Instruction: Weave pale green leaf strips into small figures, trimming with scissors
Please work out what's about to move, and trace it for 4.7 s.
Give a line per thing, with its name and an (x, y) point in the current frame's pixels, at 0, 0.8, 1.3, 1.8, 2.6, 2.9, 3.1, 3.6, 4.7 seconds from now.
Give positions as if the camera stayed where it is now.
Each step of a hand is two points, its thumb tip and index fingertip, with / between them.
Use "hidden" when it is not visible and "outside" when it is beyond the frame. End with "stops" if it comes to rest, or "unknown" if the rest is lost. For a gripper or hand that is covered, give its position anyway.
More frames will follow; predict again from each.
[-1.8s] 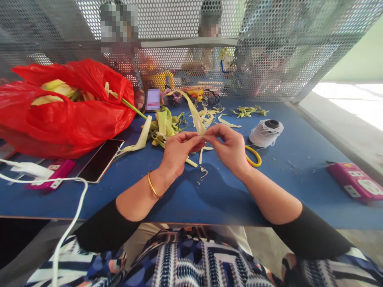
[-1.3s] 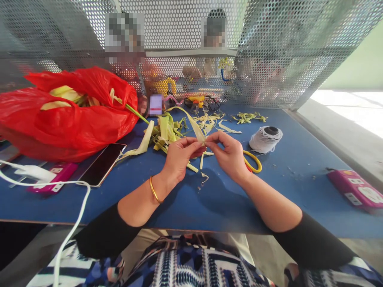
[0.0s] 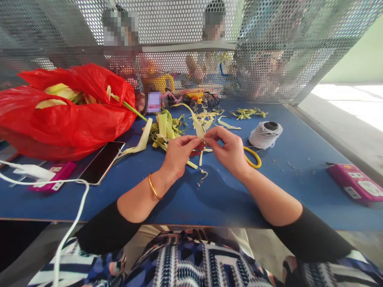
pale green leaf strip: (198, 128) (203, 125) (200, 128) (206, 128) (208, 136) (209, 134) (207, 130) (207, 132) (196, 133)
right hand: (205, 139)/(206, 142) (205, 138)/(207, 142) (204, 140)/(205, 144) (202, 140)/(206, 138) (212, 135)/(209, 129) (227, 125)/(225, 122) (215, 133)/(215, 135) (207, 139)/(207, 142) (207, 133)/(211, 137)

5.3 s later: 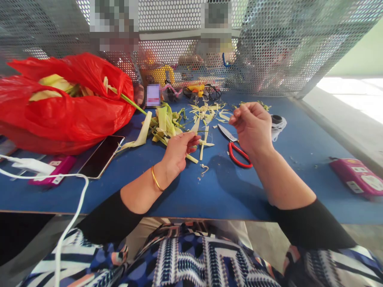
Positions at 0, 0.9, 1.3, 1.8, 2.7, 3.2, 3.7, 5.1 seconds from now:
pale green leaf strip: (196, 126) (202, 125) (200, 127) (200, 128) (199, 127) (200, 128) (208, 125) (205, 114)
red and yellow handled scissors: (236, 147) (236, 147) (236, 147) (236, 147) (236, 147) (236, 147) (236, 147) (238, 136)
left hand: (195, 132)/(195, 135) (201, 135)/(200, 135) (201, 133)/(200, 135) (205, 134)/(202, 135) (202, 134)/(198, 135) (201, 134)/(198, 136) (206, 133)/(200, 134) (201, 120)/(200, 122)
right hand: (240, 103)/(238, 111) (205, 134)/(201, 141) (204, 134)/(203, 140) (204, 135)/(206, 138) (203, 134)/(200, 140) (203, 136)/(204, 141) (201, 135)/(206, 136) (236, 145)/(235, 130)

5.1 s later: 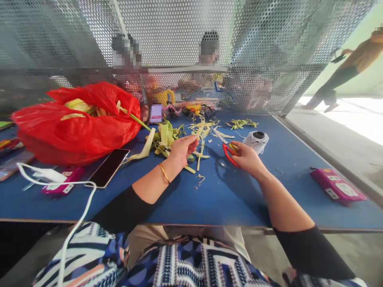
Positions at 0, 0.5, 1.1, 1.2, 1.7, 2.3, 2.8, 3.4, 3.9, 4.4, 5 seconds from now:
pale green leaf strip: (200, 131) (203, 123) (205, 130) (206, 130) (206, 131) (196, 143) (204, 151) (207, 155) (209, 158) (208, 161) (205, 158)
red and yellow handled scissors: (228, 149) (230, 149) (227, 151) (228, 152) (229, 150) (225, 153) (229, 172) stops
left hand: (197, 136)/(196, 137) (202, 130)/(201, 131) (205, 131)/(204, 133) (207, 132)/(206, 133) (208, 133)/(206, 134) (196, 140)/(195, 143) (205, 150)/(205, 151) (206, 153)/(206, 154) (211, 158)/(211, 159) (208, 161)/(208, 164) (204, 158)/(204, 160)
right hand: (228, 157)/(227, 144) (222, 157)/(222, 148) (217, 159)/(218, 151) (218, 158)/(218, 150) (219, 153)/(218, 149) (225, 156)/(229, 151) (230, 167)/(233, 168) (235, 146)/(232, 145) (216, 168)/(214, 170) (221, 163)/(226, 155) (255, 139)/(261, 131)

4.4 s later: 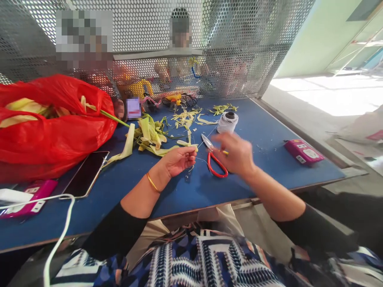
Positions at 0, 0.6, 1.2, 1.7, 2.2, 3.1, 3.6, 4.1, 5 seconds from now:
pale green leaf strip: (194, 148) (191, 146) (189, 146) (191, 147) (193, 147) (185, 135) (190, 138) (183, 134) (186, 139)
red and yellow handled scissors: (215, 157) (215, 157) (232, 159) (238, 156) (226, 153) (222, 163) stops
spool of white thread: (227, 123) (238, 123) stops
left hand: (195, 149)/(195, 151) (190, 146)/(191, 148) (189, 144)/(189, 146) (190, 146)/(191, 148) (193, 146)/(193, 149) (185, 133)/(186, 136) (191, 137)/(190, 140) (186, 132)/(183, 134) (187, 135)/(185, 138)
right hand: (207, 148)/(211, 139) (236, 121)/(241, 113) (229, 165)/(227, 155) (228, 154)/(233, 161) (222, 155)/(227, 154) (188, 133)/(194, 138) (189, 138)/(193, 141) (195, 126)/(194, 128) (182, 139)/(188, 141)

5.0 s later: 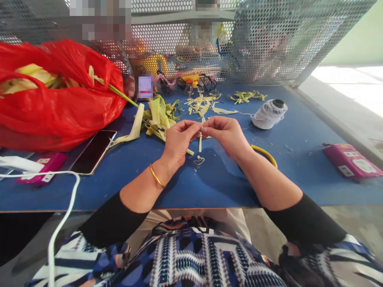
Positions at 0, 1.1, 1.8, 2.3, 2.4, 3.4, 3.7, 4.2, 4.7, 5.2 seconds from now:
pale green leaf strip: (201, 128) (189, 120) hidden hidden hidden hidden hidden hidden hidden hidden
cross-shaped woven leaf figure: (200, 140) (200, 137) (202, 127) (204, 125) (204, 127) (203, 128) (200, 121) (207, 131) (208, 129) (208, 127)
left hand: (203, 124)/(200, 126) (191, 115)/(189, 121) (205, 123)/(200, 124) (206, 123)/(203, 124) (207, 124)/(204, 125) (206, 125)/(204, 126) (201, 125)/(200, 126) (206, 135)/(207, 135) (215, 135)/(207, 136) (215, 132)/(208, 136)
right hand: (196, 127)/(203, 131) (202, 142)/(203, 143) (205, 132)/(209, 135) (207, 124)/(209, 129) (207, 125)/(210, 129) (205, 127)/(209, 128) (203, 133)/(197, 141) (201, 130)/(211, 133) (208, 127)/(215, 125) (210, 125)/(214, 124)

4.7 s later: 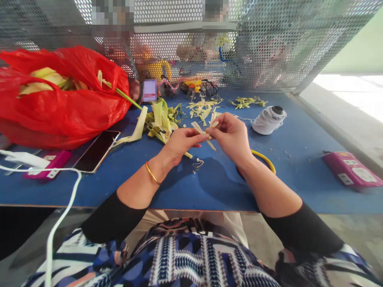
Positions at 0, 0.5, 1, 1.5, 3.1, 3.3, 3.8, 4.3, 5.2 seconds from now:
cross-shaped woven leaf figure: (207, 132) (207, 131) (205, 133) (202, 133) (202, 142) (198, 133) (196, 132) (195, 131) (193, 130)
left hand: (214, 138)/(206, 140) (214, 136)/(207, 139) (208, 135)/(207, 138) (208, 133)/(203, 135) (210, 142)/(207, 144) (200, 130)/(198, 133) (197, 128)/(195, 129) unknown
right hand: (207, 131)/(214, 129) (210, 128)/(214, 128) (207, 127)/(215, 129) (207, 126)/(207, 121) (206, 139)/(212, 142) (214, 117)/(212, 119) (201, 139)/(201, 140) (204, 128)/(210, 131) (227, 108)/(228, 119)

